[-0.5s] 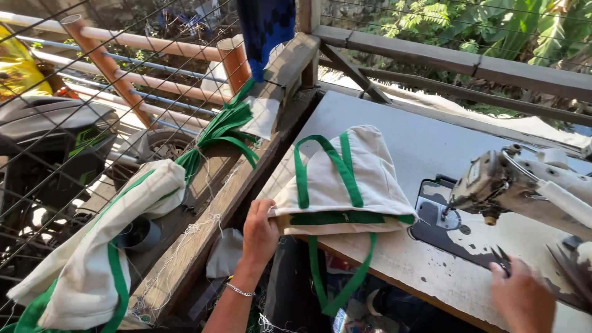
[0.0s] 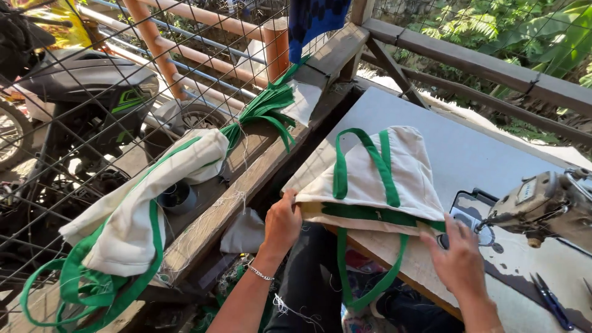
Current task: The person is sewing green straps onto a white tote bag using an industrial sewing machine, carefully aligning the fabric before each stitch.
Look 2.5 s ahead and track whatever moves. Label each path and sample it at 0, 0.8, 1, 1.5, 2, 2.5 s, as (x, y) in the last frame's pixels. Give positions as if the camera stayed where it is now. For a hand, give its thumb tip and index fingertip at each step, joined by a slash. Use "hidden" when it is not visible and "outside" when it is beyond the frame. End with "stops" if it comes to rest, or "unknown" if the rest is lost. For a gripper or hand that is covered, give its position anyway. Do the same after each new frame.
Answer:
white tote bag with green straps and green lining: (370, 185) (365, 197) (369, 205) (373, 213) (372, 213) (372, 226)
left hand: (295, 204)/(297, 197) (270, 195)/(285, 169) (276, 205)/(292, 183) (281, 223)/(297, 202) (278, 225)/(294, 207) (259, 206)/(277, 185)
right hand: (426, 238)/(448, 215) (438, 234)/(436, 226) (437, 247)/(441, 234) (437, 264)/(447, 246) (441, 267)/(442, 248) (457, 252)/(452, 234)

